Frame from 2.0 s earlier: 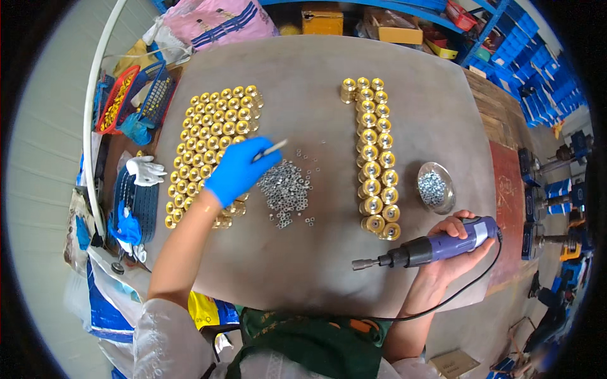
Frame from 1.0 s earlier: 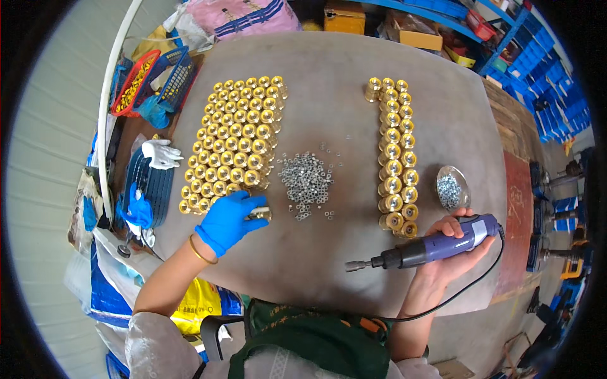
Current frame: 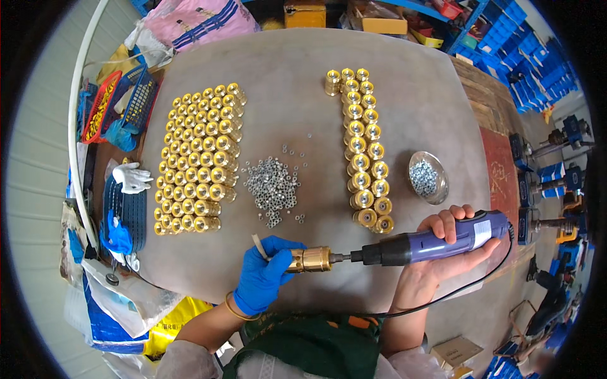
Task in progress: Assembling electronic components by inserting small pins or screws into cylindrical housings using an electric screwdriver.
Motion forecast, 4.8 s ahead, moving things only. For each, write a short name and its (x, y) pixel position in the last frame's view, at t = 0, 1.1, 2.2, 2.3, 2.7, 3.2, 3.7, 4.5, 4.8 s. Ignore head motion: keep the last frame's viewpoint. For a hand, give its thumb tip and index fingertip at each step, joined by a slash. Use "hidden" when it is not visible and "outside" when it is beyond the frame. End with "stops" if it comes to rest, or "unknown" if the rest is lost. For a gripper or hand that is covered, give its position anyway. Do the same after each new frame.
purple electric screwdriver: (432, 244) (453, 235) (440, 248) (440, 250) (439, 250) (430, 240) (428, 239) (421, 232) (426, 232)
thin pale stick: (260, 247) (339, 79) (288, 162) (288, 164) (292, 175) (273, 176) (285, 187) (325, 245) (302, 170)
short metal pickup rod: hidden hidden (280, 147) (279, 148) (285, 151) (260, 159) (270, 161) (344, 236) hidden
brass cylindrical housing: (311, 260) (334, 90) stops
left hand: (290, 251)/(297, 247) (335, 95)/(327, 51) (297, 168)/(290, 162) (296, 170)/(289, 165) (298, 180)/(288, 177) (279, 181)/(275, 176) (283, 191)/(286, 183) (330, 248)/(339, 245) (305, 180)/(307, 173)
right hand: (499, 242)/(472, 211) (511, 237)/(495, 201) (506, 245)/(484, 210) (506, 246)/(484, 211) (505, 245)/(483, 212) (497, 233)/(473, 204) (495, 232)/(469, 202) (482, 223)/(459, 201) (484, 225)/(463, 204)

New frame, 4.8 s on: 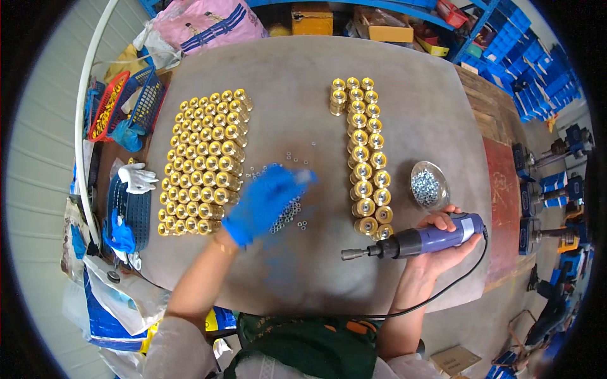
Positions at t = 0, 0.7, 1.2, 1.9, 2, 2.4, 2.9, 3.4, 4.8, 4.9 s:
purple electric screwdriver: (424, 240) (422, 240) (421, 244) (414, 244) (414, 244) (412, 244) (424, 251) (428, 246) (444, 247) (440, 245)
thin pale stick: (302, 177) (297, 136) (264, 145) (226, 193) (229, 204) (230, 237) (251, 249) (260, 242) (285, 130) (276, 149)
brass cylindrical housing: (225, 196) (225, 196) (225, 196) (225, 204) (228, 210) (276, 251) (302, 264) (312, 257) (339, 113) (339, 113)
left hand: (304, 187)/(307, 181) (293, 142)/(288, 142) (263, 156)/(259, 155) (229, 210)/(221, 192) (232, 217)/(227, 195) (259, 249)/(263, 242) (285, 260)/(291, 250) (290, 249)/(298, 244) (289, 138)/(288, 133) (281, 155)/(279, 149)
right hand: (482, 233)/(461, 212) (480, 232)/(457, 212) (481, 231)/(457, 212) (474, 230)/(450, 211) (476, 230)/(451, 209) (482, 233)/(455, 209) (500, 248)/(474, 216) (500, 246)/(477, 212) (504, 249)/(488, 218) (500, 245)/(483, 214)

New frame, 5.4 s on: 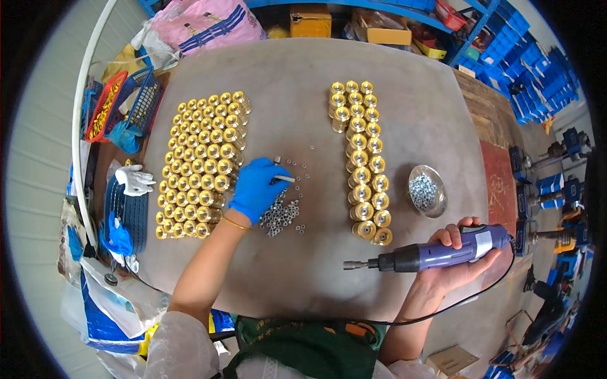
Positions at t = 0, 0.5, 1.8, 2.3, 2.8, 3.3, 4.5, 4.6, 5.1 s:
purple electric screwdriver: (436, 255) (430, 245) (425, 245) (420, 242) (418, 245) (417, 245) (433, 254) (449, 260) (456, 273)
thin pale stick: (284, 178) (301, 226) (297, 144) (218, 166) (227, 175) (228, 214) (261, 229) (291, 242) (264, 240)
short metal pickup rod: (277, 160) (320, 221) hidden hidden hidden hidden hidden hidden hidden
brass cylindrical housing: (223, 183) (223, 183) (223, 183) (223, 183) (228, 189) (269, 225) (307, 253) (304, 253) (303, 257)
left hand: (285, 183)/(285, 177) (311, 240)/(320, 234) (290, 151)/(288, 152) (225, 175)/(219, 174) (232, 196)/(225, 178) (257, 227)/(256, 211) (289, 239)/(292, 242) (307, 252)/(297, 241) (286, 251)/(284, 242)
right hand: (499, 252)/(481, 219) (496, 246)/(474, 216) (480, 237)/(460, 218) (480, 233)/(457, 214) (478, 236)/(456, 215) (482, 236)/(457, 210) (503, 254)/(484, 218) (516, 267)/(501, 221) (517, 303)/(495, 216)

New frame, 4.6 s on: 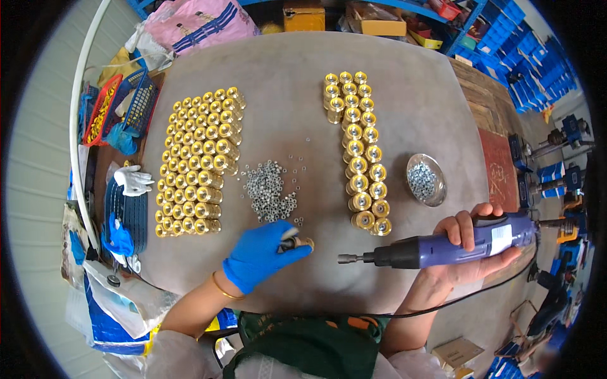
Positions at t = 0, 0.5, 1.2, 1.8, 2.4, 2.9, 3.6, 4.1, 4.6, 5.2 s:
purple electric screwdriver: (448, 247) (455, 261) (454, 266) (451, 268) (445, 276) (448, 272) (454, 320) (474, 317) (465, 289) (454, 260)
thin pale stick: (288, 234) (261, 233) (310, 239) (320, 250) (274, 245) (277, 248) (274, 268) (242, 261) (330, 114) (316, 97)
brass cylindrical housing: (302, 245) (300, 249) (302, 248) (308, 258) (314, 269) (317, 267) (316, 289) (293, 276) (327, 127) (334, 122)
left hand: (304, 243)/(294, 233) (283, 244)/(281, 235) (306, 257)/(309, 238) (308, 256)/(309, 234) (306, 272)/(313, 259) (301, 258)/(314, 263) (303, 286)/(313, 281) (280, 277)/(271, 241) (330, 137)/(310, 86) (320, 109)/(321, 107)
right hand: (517, 253)/(500, 206) (519, 291)/(493, 201) (523, 269)/(495, 219) (517, 283)/(497, 212) (519, 292)/(507, 248) (526, 297)/(509, 231) (524, 345)/(519, 300) (534, 343)/(548, 292) (525, 301)/(519, 252) (515, 265)/(498, 220)

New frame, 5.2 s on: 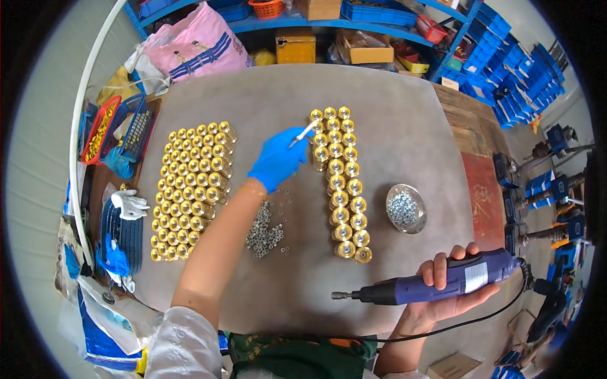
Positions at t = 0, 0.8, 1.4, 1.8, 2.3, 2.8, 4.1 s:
purple electric screwdriver: (432, 285) (420, 287) (411, 288) (408, 288) (406, 276) (413, 272) (404, 270)
thin pale stick: (304, 133) (278, 214) (277, 226) (284, 235) (303, 287) (306, 219) (215, 179)
short metal pickup rod: hidden (268, 197) (267, 207) (280, 215) (315, 273) hidden hidden
left hand: (308, 145)/(309, 142) (286, 222)/(277, 216) (282, 234)/(277, 226) (283, 241)/(283, 233) (304, 289)/(320, 279) (302, 231)/(309, 220) (218, 187)/(210, 186)

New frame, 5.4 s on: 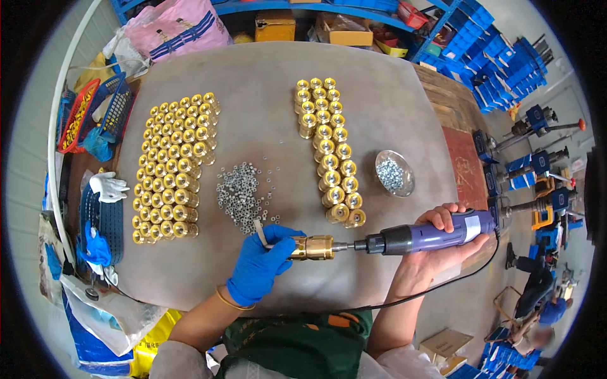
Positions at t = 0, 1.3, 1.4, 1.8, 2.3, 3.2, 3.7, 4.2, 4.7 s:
purple electric screwdriver: (424, 236) (434, 229) (434, 230) (430, 232) (418, 235) (400, 226) stops
thin pale stick: (261, 233) (315, 123) (320, 124) (265, 128) (253, 166) (300, 234) (262, 144) (276, 146) (202, 135)
brass cylindrical housing: (312, 248) (306, 136) stops
left hand: (292, 241)/(299, 237) (310, 143)/(295, 92) (317, 139)/(306, 92) (271, 134)/(271, 131) (256, 170)/(252, 165) (306, 234)/(318, 227) (261, 151)/(262, 146) (272, 154)/(263, 157) (206, 141)/(197, 141)
right hand: (489, 236)/(464, 209) (497, 231)/(480, 201) (497, 231)/(480, 201) (493, 230)/(474, 200) (485, 229)/(463, 200) (461, 218)/(435, 200) (462, 218)/(439, 199) (463, 214)/(437, 196) (463, 212)/(437, 195)

